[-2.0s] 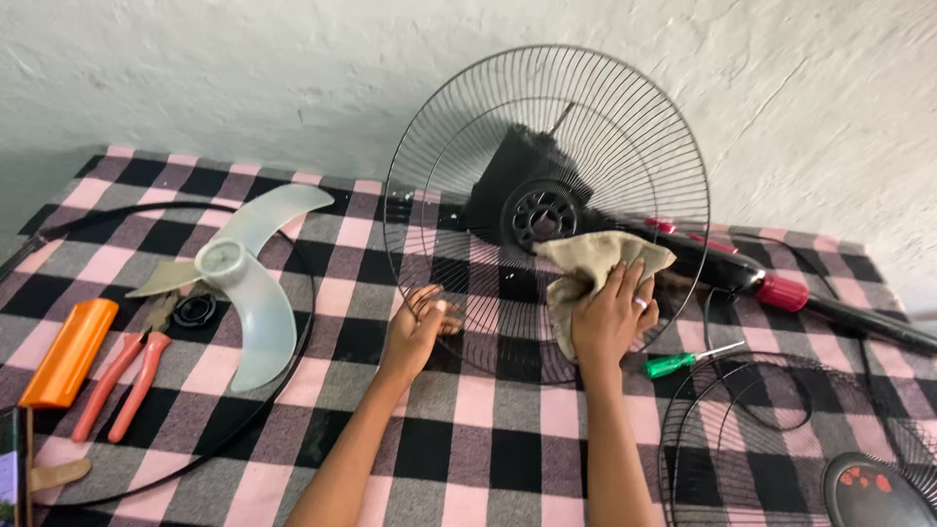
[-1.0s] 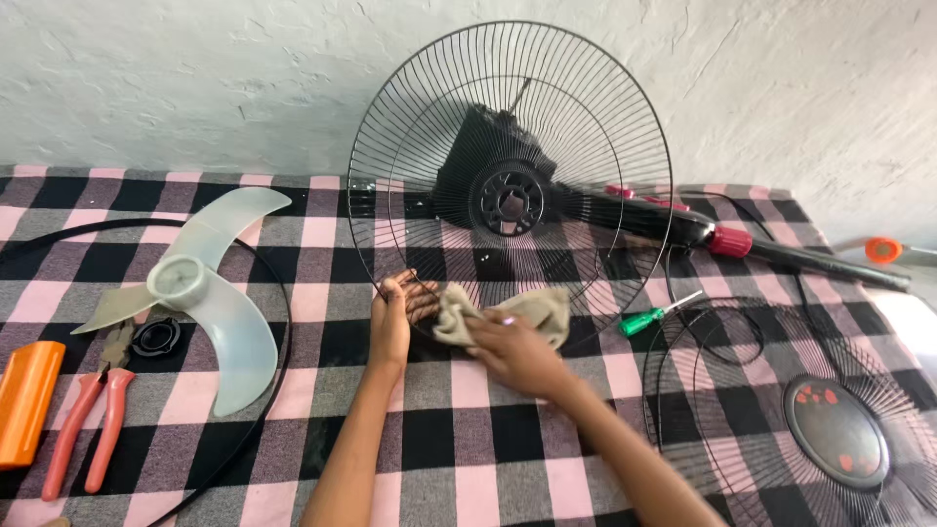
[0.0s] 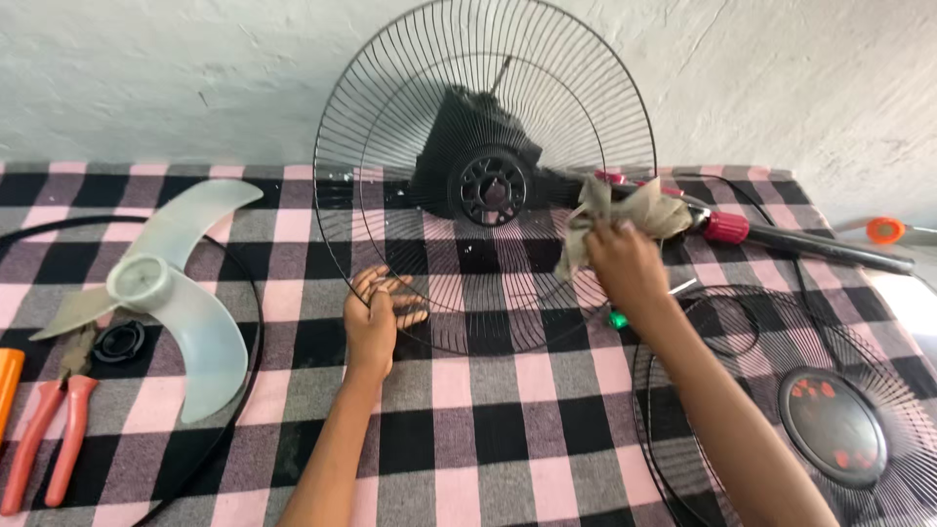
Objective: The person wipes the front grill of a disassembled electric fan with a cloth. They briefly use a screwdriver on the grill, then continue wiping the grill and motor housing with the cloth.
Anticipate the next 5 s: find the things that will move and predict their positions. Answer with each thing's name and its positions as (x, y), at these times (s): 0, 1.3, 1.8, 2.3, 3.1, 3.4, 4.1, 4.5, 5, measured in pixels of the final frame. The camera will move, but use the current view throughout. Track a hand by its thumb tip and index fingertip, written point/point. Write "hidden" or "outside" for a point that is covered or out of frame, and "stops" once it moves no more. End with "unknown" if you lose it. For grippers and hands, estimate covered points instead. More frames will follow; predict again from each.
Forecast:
black wire fan grill with open hub: (492, 187) (485, 193) (497, 189) (488, 187) (488, 194) (494, 196) (550, 190) (725, 167) (499, 215)
beige cloth: (618, 220) (571, 302) (546, 62) (345, 141) (609, 160) (600, 282) (634, 345) (778, 405) (491, 412)
left hand: (383, 287)/(388, 267) (374, 282)/(366, 261) (392, 288)/(377, 255) (392, 292)/(376, 261) (376, 290)/(356, 254) (375, 293)/(358, 256) (402, 289)/(403, 252) (420, 302)/(439, 270) (360, 278)/(365, 262)
right hand: (602, 254)/(597, 239) (576, 289)/(561, 284) (561, 68)/(571, 49) (337, 150)/(310, 127) (635, 127)/(654, 129) (628, 269)/(629, 275) (659, 344)/(661, 341) (723, 382)/(776, 371) (508, 429)/(482, 391)

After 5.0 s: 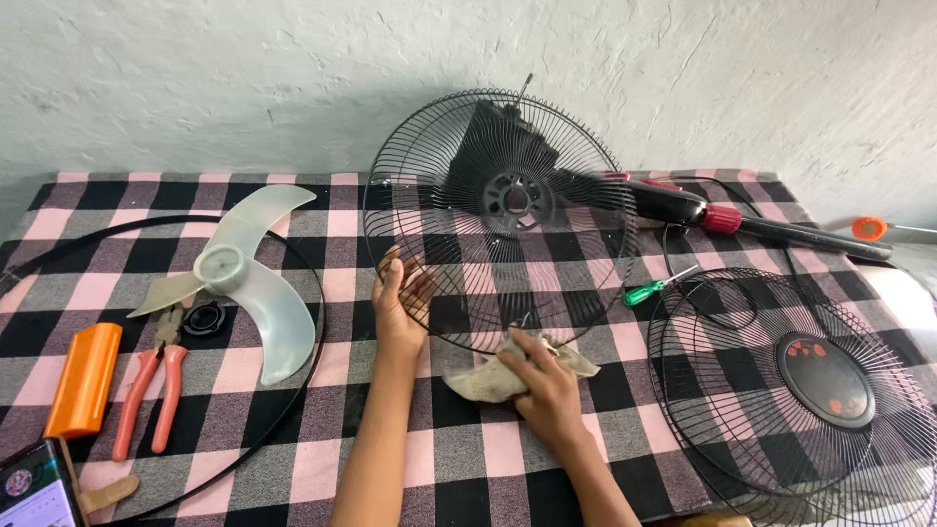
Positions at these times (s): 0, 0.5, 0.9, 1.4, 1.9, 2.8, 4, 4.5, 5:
beige cloth: (512, 372) (573, 290) (632, 235) (659, 269) (624, 274) (543, 273) (482, 230) (476, 237) (496, 227)
left hand: (397, 259)/(398, 248) (400, 263)/(395, 253) (403, 264)/(388, 248) (393, 266)/(387, 246) (381, 275)/(377, 271) (376, 280)/(371, 254) (377, 277)/(371, 257) stops
right hand: (528, 388)/(505, 353) (589, 301)/(596, 263) (653, 222)/(651, 218) (680, 253)/(662, 243) (653, 259)/(637, 257) (562, 290)/(564, 242) (500, 231)/(492, 201) (486, 251)/(485, 215) (505, 227)/(514, 192)

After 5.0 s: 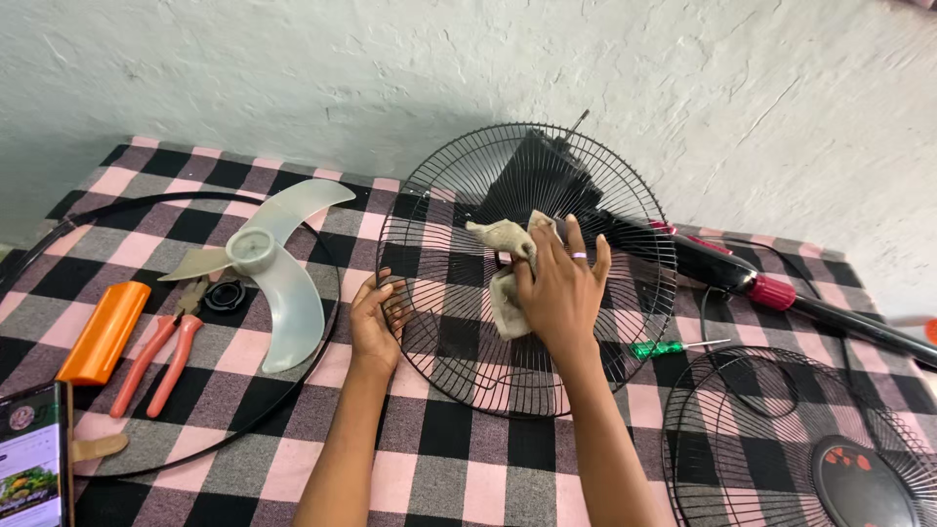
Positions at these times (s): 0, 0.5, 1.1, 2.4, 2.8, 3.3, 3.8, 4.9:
beige cloth: (512, 263) (523, 298) (518, 312) (508, 310) (424, 303) (425, 310) (430, 315) (420, 322)
right hand: (521, 265)/(537, 231) (533, 312)/(554, 278) (527, 322)/(548, 289) (516, 324)/(535, 286) (424, 325)/(442, 278) (436, 332)/(443, 287) (440, 333)/(447, 288) (439, 328)/(427, 291)

